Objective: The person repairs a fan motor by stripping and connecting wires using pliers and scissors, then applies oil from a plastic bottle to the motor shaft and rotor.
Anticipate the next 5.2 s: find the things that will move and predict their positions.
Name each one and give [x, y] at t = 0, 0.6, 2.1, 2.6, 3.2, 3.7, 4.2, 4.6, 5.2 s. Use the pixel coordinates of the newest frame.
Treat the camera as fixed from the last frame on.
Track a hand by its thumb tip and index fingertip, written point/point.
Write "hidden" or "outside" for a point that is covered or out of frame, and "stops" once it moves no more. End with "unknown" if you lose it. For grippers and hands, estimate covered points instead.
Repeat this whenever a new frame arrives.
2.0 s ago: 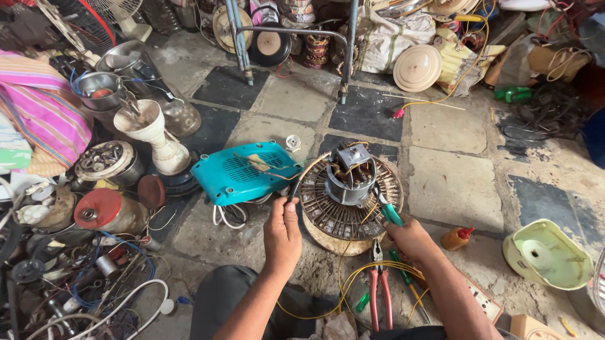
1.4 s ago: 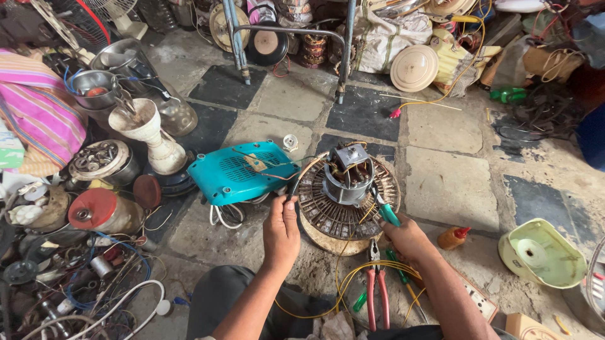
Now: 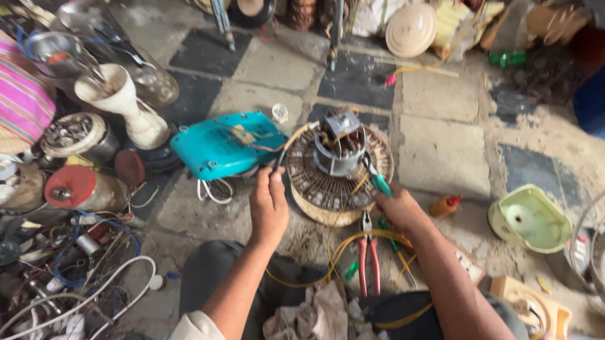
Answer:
black test lead with tan tip: [282, 157] [281, 159] [208, 169] [192, 171] [199, 177] [188, 178] [217, 175] stops
left hand: [277, 176]/[278, 169] [278, 176]/[281, 172] [217, 189]/[216, 174] [197, 187]/[201, 177] [203, 192]/[206, 182] [198, 192]/[200, 181] [217, 187]/[217, 179] [215, 190]/[217, 185] [217, 186]/[221, 180]
right hand: [373, 192]/[376, 197] [373, 193]/[378, 198] [371, 190]/[376, 200] [376, 197]/[383, 210] stops

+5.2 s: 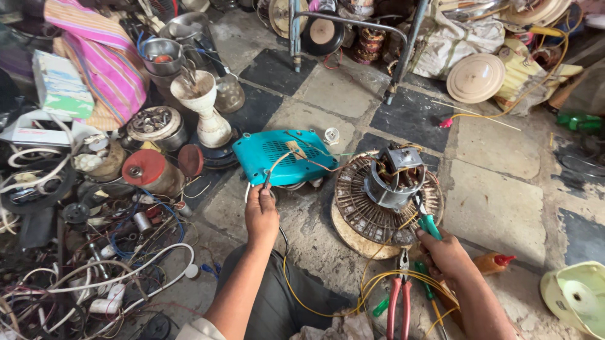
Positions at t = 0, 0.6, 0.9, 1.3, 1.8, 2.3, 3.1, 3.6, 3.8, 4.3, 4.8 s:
black test lead with tan tip: [268, 179] [265, 179] [267, 179] [265, 180] [263, 178] [269, 180] [268, 182] [268, 182] [267, 182] [269, 188] [271, 191]
left hand: [266, 191]/[270, 186] [263, 191]/[267, 186] [265, 190]/[269, 186] [265, 190]/[268, 187] [262, 191]/[267, 186] [267, 190]/[272, 185] [266, 192]/[270, 187] [266, 192]/[270, 188] [266, 193]/[270, 189] [268, 198]/[273, 195] [268, 201]/[274, 198]

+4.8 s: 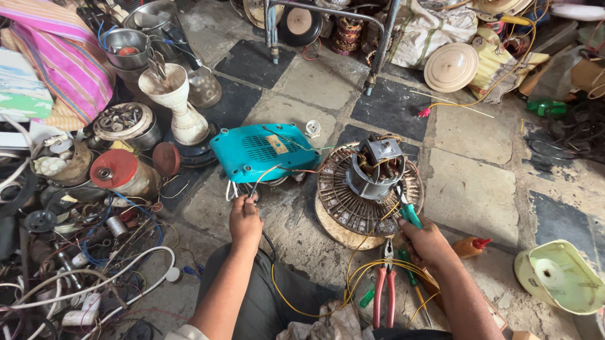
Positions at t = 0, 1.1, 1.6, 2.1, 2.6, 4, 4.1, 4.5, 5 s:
black test lead with tan tip: [253, 190] [246, 184] [242, 179] stops
left hand: [251, 200]/[257, 197] [243, 195]/[250, 192] [240, 191]/[247, 186] [240, 190]/[248, 185] [241, 190]/[249, 185] [243, 189]/[250, 185] [243, 189]/[250, 184] [243, 191]/[250, 187] [243, 187]/[250, 182]

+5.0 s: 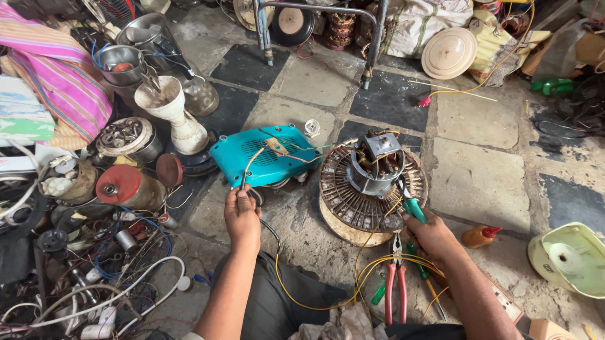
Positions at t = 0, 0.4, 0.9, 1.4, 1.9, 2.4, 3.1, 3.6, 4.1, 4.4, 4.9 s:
teal-handled wire stripper: [411, 205] [411, 204] [411, 204] [411, 205] [411, 204] [410, 205] [404, 205] [452, 289] outside outside outside
black test lead with tan tip: [243, 180] [242, 181] [243, 181] [243, 181] [242, 180] [221, 200] [225, 205] [224, 204] [227, 207] [224, 208] [220, 204]
left hand: [243, 192]/[249, 186] [242, 193]/[249, 187] [242, 192]/[249, 187] [242, 193]/[249, 187] [242, 193]/[249, 187] [226, 211]/[229, 205] [227, 217]/[232, 212] [226, 215]/[231, 211] [229, 217]/[231, 213] [226, 219]/[227, 213] [225, 214]/[236, 221]
right hand: [405, 217]/[405, 222] [405, 216]/[408, 224] [404, 217]/[406, 218] [405, 217]/[405, 217] [404, 216]/[405, 217] [403, 216]/[405, 220] [397, 214]/[403, 230] [448, 309]/[452, 297] outside outside/[577, 326] outside

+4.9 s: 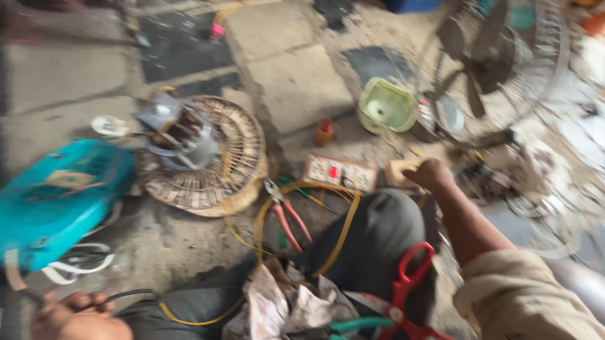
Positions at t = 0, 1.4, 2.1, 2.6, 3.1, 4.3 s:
black test lead with tan tip: [33, 297] [98, 274] [216, 181] [213, 191] [153, 220] [209, 201]
looped yellow wire: [277, 194] [263, 197] [257, 218] [260, 212] [262, 217] [259, 223]
left hand: [52, 300]/[78, 293] [103, 271]/[92, 266] [225, 172]/[221, 168] [222, 185]/[217, 176] [167, 212]/[167, 215] [228, 189]/[228, 185]
right hand: [399, 172]/[420, 174] [227, 133]/[225, 134] [231, 200]/[232, 188] [248, 164]/[246, 161] [269, 141]/[270, 137] [246, 178]/[243, 174]

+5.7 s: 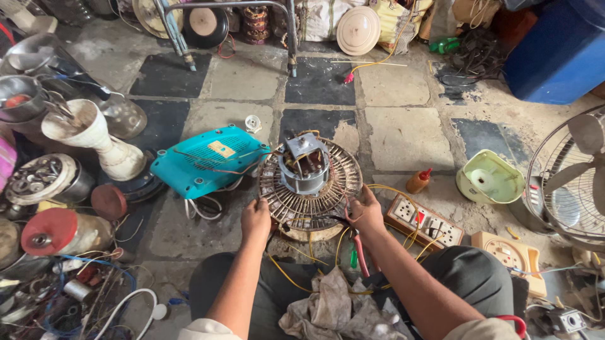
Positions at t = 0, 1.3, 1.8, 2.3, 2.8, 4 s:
metal electric motor: [304, 164] [273, 160] [273, 159] [268, 158] [263, 183] [295, 218]
left hand: [265, 196]/[265, 200] [261, 170]/[263, 145] [251, 171]/[262, 146] [238, 174]/[264, 151] [224, 199]/[255, 166] [269, 263]/[270, 195]
right hand: [351, 199]/[357, 183] [311, 187]/[303, 187] [320, 183]/[310, 196] [316, 183]/[309, 205] [321, 211]/[324, 211] [368, 239]/[353, 252]

